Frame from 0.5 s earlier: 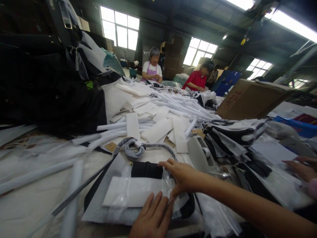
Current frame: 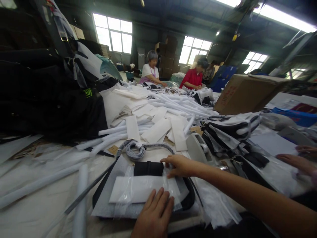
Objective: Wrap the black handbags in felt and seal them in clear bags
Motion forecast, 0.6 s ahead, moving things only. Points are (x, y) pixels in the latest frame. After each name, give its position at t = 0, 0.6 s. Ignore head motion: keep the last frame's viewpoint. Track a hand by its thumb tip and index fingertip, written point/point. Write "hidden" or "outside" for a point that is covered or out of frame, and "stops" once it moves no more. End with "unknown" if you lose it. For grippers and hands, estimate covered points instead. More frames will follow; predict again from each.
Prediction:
left hand: (167, 213)/(174, 199) (159, 217)/(170, 196)
right hand: (169, 182)/(160, 162) (186, 169)/(181, 160)

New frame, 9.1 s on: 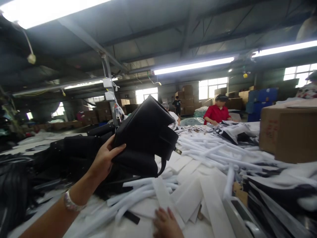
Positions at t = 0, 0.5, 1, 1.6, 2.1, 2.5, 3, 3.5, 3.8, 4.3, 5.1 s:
black handbag with gold hardware and plastic-sleeved strap: (145, 138) outside outside outside outside outside outside outside outside outside outside
left hand: (128, 144)/(124, 134) outside unknown
right hand: (150, 224)/(150, 216) outside outside/(240, 237) (159, 231)/(152, 221) outside (154, 205)/(138, 201) outside/(128, 224) outside/(124, 223) outside outside outside/(112, 235)

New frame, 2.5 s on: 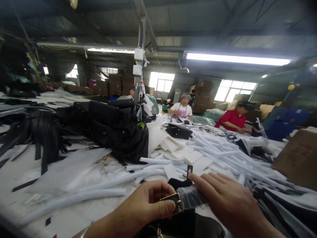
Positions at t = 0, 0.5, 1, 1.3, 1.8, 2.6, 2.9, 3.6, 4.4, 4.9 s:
black handbag with gold hardware and plastic-sleeved strap: (181, 226) outside outside outside outside outside outside outside outside outside
left hand: (179, 204)/(177, 199) (177, 231)/(171, 221) outside/(171, 226) outside/(172, 229) outside/(183, 213) (173, 214)/(176, 208) (167, 204)/(164, 208) (154, 214)/(165, 219) (170, 216)/outside (139, 219)/(151, 193)
right hand: (209, 186)/(190, 178) (201, 207)/(187, 194) (204, 210)/(187, 192) (207, 230)/(185, 208) (206, 228)/(184, 204) (188, 213)/(171, 197) (194, 210)/(177, 189) outside/(150, 221) (216, 203)/(191, 184) (218, 205)/(212, 175)

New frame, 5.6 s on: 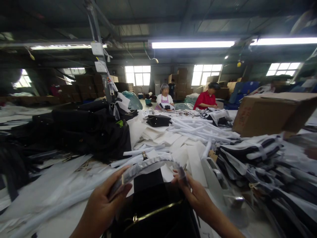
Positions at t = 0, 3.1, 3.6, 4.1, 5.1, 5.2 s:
black handbag with gold hardware and plastic-sleeved strap: (154, 209) (160, 209) (159, 210) (163, 195) (165, 192) (166, 193)
right hand: (181, 181)/(174, 181) (167, 191)/(166, 192) (164, 188)/(164, 190) (179, 189)/(177, 188) (182, 199)/(185, 207) (182, 198)/(185, 206)

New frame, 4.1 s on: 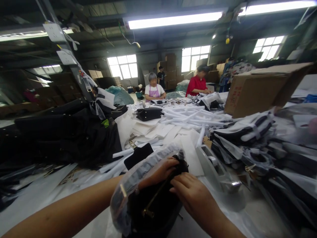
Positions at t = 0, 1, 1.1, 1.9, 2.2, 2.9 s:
right hand: (173, 188)/(170, 187) (176, 200)/(181, 206) (176, 199)/(181, 206) (175, 200)/(180, 206) (175, 200)/(180, 206) (174, 206)/(182, 212)

